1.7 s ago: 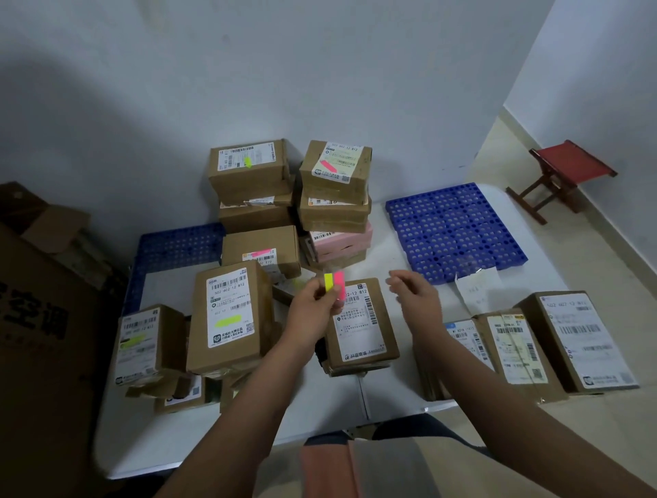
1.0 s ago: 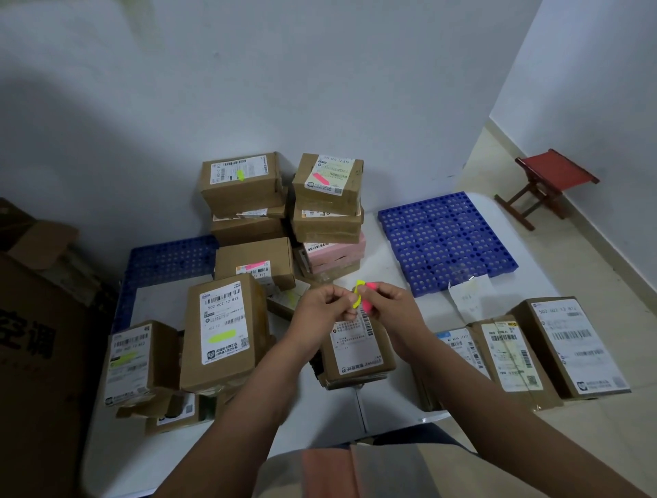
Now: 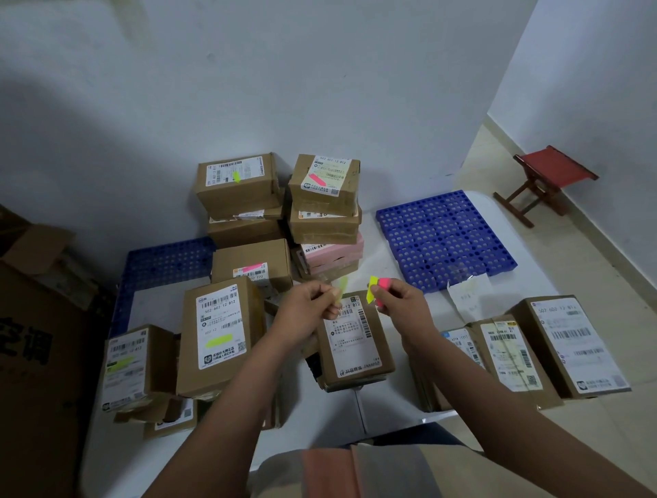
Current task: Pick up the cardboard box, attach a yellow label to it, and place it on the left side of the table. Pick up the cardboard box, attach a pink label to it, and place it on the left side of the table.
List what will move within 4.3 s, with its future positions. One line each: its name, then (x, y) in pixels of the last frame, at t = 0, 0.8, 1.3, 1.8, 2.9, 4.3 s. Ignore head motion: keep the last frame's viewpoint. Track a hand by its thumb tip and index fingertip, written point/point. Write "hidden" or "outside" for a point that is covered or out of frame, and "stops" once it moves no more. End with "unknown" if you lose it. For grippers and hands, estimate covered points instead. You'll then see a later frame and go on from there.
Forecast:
pad of yellow and pink sticky tabs: (378, 287) (361, 333) (363, 330) (412, 313) (489, 328) (462, 355)
yellow sticky label: (342, 286) (341, 329) (341, 354) stops
small cardboard box with blue-marked shipping label: (458, 357) (458, 357) (458, 357) (458, 357) (457, 324) (419, 349)
left hand: (336, 292)/(340, 300) (339, 349)/(333, 348) (327, 322)/(322, 325) (406, 311)/(401, 310) (443, 343)/(412, 321) (444, 355)/(441, 354)
right hand: (374, 288)/(368, 292) (357, 331)/(349, 333) (359, 327)/(350, 330) (409, 314)/(400, 314) (488, 327)/(482, 335) (461, 352)/(460, 356)

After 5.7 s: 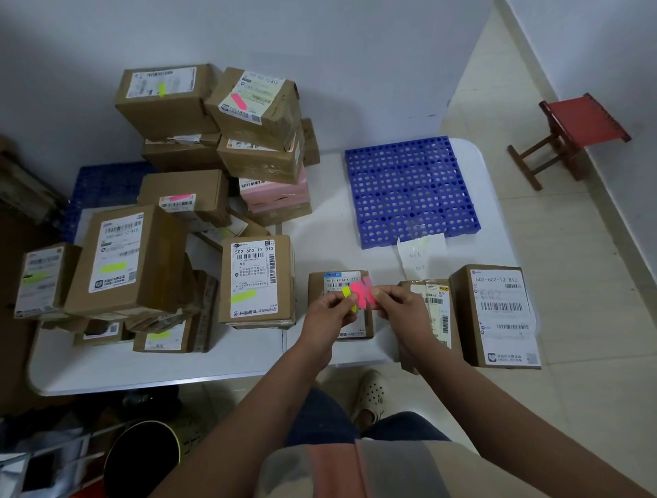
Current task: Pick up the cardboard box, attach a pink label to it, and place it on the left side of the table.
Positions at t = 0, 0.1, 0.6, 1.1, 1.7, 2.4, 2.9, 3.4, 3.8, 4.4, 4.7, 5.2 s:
pad of yellow and pink sticky tabs: (352, 295) (341, 297) (328, 317) (333, 306) (339, 307) (327, 329) (348, 324) (369, 319) (386, 315) (368, 312) (362, 312) (375, 305)
pink sticky label: (368, 292) (371, 290) (346, 310) (337, 310) (341, 307) (348, 314) (328, 309) (331, 309) stops
narrow cardboard box with yellowish taped label: (433, 318) (433, 318) (433, 318) (433, 318) (433, 318) (433, 318) (433, 318) (433, 318) (425, 324) (396, 315) (389, 313) (389, 313)
left hand: (355, 295)/(359, 298) (345, 298)/(350, 299) (331, 316)/(333, 320) (336, 310)/(334, 297) (341, 306)/(343, 300) (333, 325)/(329, 332) (314, 337)/(337, 307) (325, 332)/(337, 309) (393, 316)/(387, 326) (370, 307)/(372, 317) (366, 307)/(367, 317) (379, 303)/(382, 299)
right hand: (376, 290)/(370, 292) (380, 288)/(373, 290) (357, 314)/(352, 315) (347, 315)/(343, 315) (352, 308)/(351, 306) (358, 320)/(359, 315) (337, 310)/(346, 313) (366, 311)/(366, 308) (443, 319)/(456, 308) (433, 307)/(419, 308) (428, 302)/(409, 303) (384, 311)/(385, 313)

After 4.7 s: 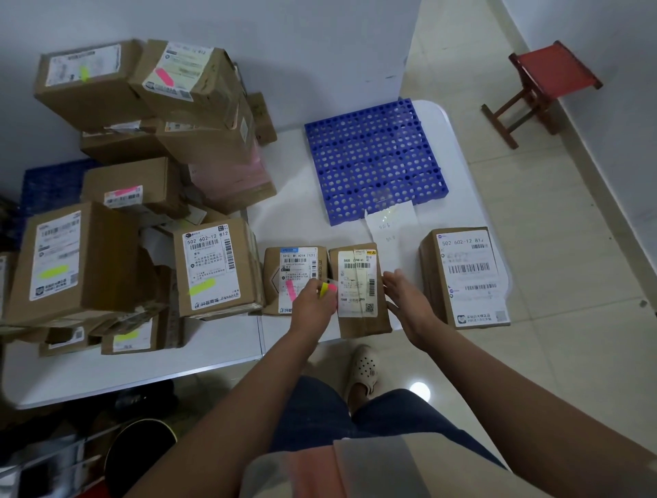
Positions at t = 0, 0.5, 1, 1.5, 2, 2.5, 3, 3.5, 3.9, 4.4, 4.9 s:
pad of yellow and pink sticky tabs: (327, 290) (338, 282) (339, 286) (341, 281) (336, 279) (346, 273) (348, 267) (343, 268) (335, 268) (324, 283) hidden
pink sticky label: hidden hidden hidden hidden (357, 272) (351, 275) (354, 272) (350, 272) (358, 261) (353, 275) (342, 278)
left hand: (330, 285)/(333, 294) (341, 278)/(346, 274) (344, 287)/(347, 281) (346, 284)/(349, 279) (339, 282)/(338, 270) (351, 276)/(337, 266) (351, 272)/(349, 263) (344, 271)/(341, 260) (337, 271)/(333, 263) (327, 282)/(327, 280) (318, 303)/(336, 286)
right hand: (393, 272)/(374, 276) (346, 286)/(348, 288) (350, 288)/(349, 295) (355, 284)/(352, 287) (363, 280)/(356, 285) (356, 275)/(352, 286) (357, 266)/(354, 281) (356, 270)/(355, 283) (364, 267)/(361, 278) (358, 281)/(355, 285) (346, 277)/(351, 286)

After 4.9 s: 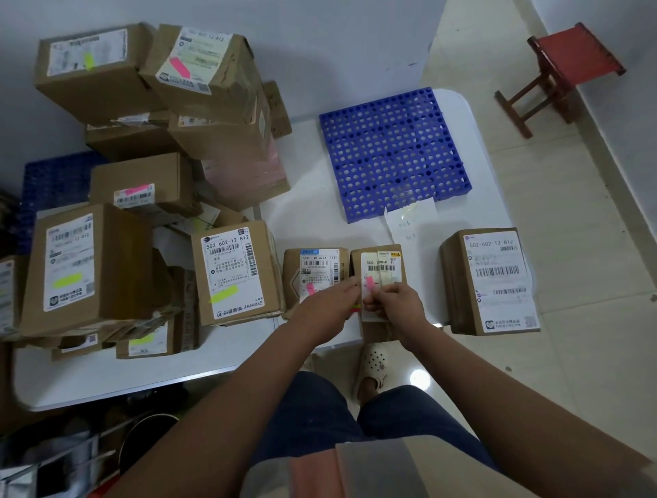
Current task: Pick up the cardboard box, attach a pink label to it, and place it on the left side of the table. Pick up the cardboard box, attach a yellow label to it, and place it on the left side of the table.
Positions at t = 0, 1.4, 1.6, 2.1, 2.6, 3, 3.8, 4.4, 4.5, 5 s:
pad of yellow and pink sticky tabs: hidden (387, 279) (381, 259) (322, 209) (271, 212) (290, 220) (329, 229) (340, 221) (357, 218) (382, 225)
pink sticky label: (370, 284) (383, 292) (383, 292) hidden hidden hidden hidden hidden hidden hidden
large cardboard box with long white shipping label: (491, 281) (485, 276) (501, 237) (373, 246) (333, 256) (339, 267) stops
yellow sticky label: hidden hidden hidden hidden hidden hidden hidden (317, 217) (311, 192) (318, 231)
left hand: (343, 308)/(360, 290) (394, 278)/(389, 277) (386, 259)/(379, 243) (325, 211)/(321, 206) (274, 217)/(270, 211) (292, 227)/(296, 216) (318, 233)/(316, 239) (316, 213)/(314, 228) (302, 195)/(302, 211) (315, 225)/(304, 236)
right hand: (371, 281)/(374, 289) (465, 294)/(507, 274) (491, 253)/(529, 247) (360, 270)/(399, 239) (314, 262)/(355, 236) (346, 230)/(342, 229) (325, 227)/(316, 229) (333, 220)/(329, 226) (352, 217)/(346, 225) (379, 221)/(371, 231)

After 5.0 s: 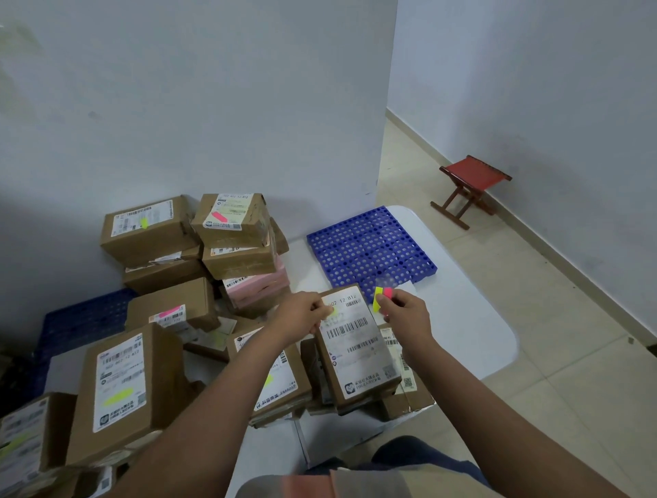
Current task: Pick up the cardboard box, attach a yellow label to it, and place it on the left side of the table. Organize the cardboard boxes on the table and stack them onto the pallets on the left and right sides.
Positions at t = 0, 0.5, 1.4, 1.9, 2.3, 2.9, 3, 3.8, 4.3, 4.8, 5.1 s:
pad of yellow and pink sticky tabs: (382, 296) (379, 295) (333, 286) (163, 325) outside outside outside hidden hidden hidden outside
medium cardboard box with yellow tab: (125, 392) (125, 392) (125, 392) (125, 392) (125, 392) (125, 392) (125, 392) (125, 392) (132, 391) (123, 357) (115, 314)
left hand: (331, 307)/(324, 317) (334, 310)/(322, 317) (329, 297)/(332, 303) (164, 341)/(173, 342) outside outside outside outside (73, 392)/(74, 387) (79, 378)/(67, 348) (82, 352)/(59, 318)
right hand: (379, 293)/(374, 302) (376, 293)/(371, 300) (328, 289)/(324, 285) (222, 308)/(213, 324) (99, 370)/(84, 388) (27, 450)/(12, 466) (19, 449)/(6, 462) (13, 418)/outside (133, 360)/(141, 353) (147, 329)/(146, 329) (142, 282)/(142, 284)

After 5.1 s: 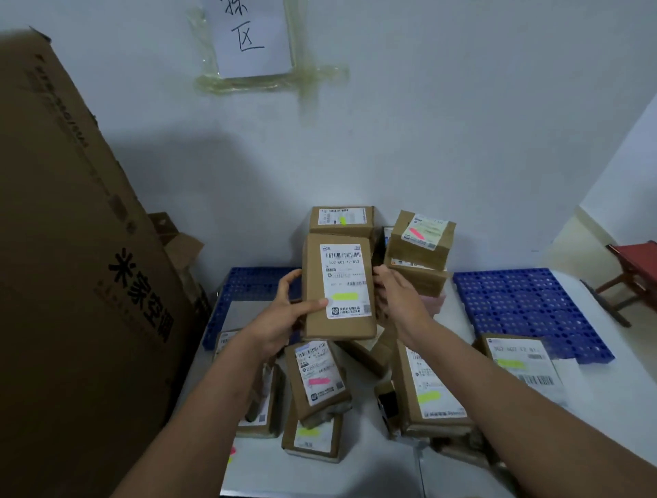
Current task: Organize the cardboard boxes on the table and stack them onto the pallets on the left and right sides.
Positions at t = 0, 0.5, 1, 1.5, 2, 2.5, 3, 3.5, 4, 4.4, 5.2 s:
medium cardboard box with yellow tab: (340, 285) (261, 263) (230, 271) (238, 272) (247, 270) stops
small cardboard box with yellow tab: (230, 346) (230, 346) (230, 346) (230, 346) (230, 346) (230, 346) (230, 346) (241, 347) (264, 296) (266, 286) (280, 273)
left hand: (329, 305)/(306, 274) (255, 261)/(257, 275) (225, 257)/(227, 277) (243, 269)/(247, 275) (252, 269)/(251, 270) (250, 278)/(246, 274) (268, 343)/(234, 314) (261, 347)/(224, 319) (272, 299)/(242, 278) (261, 279)/(256, 274) (243, 276)/(243, 282)
right hand: (378, 268)/(369, 269) (351, 221)/(344, 227) (288, 215)/(290, 227) (284, 241)/(285, 251) (287, 247)/(287, 257) (283, 256)/(284, 265) (293, 295)/(293, 305) (301, 304)/(299, 310) (275, 298)/(296, 297) (261, 290)/(285, 290) (279, 273)/(286, 281)

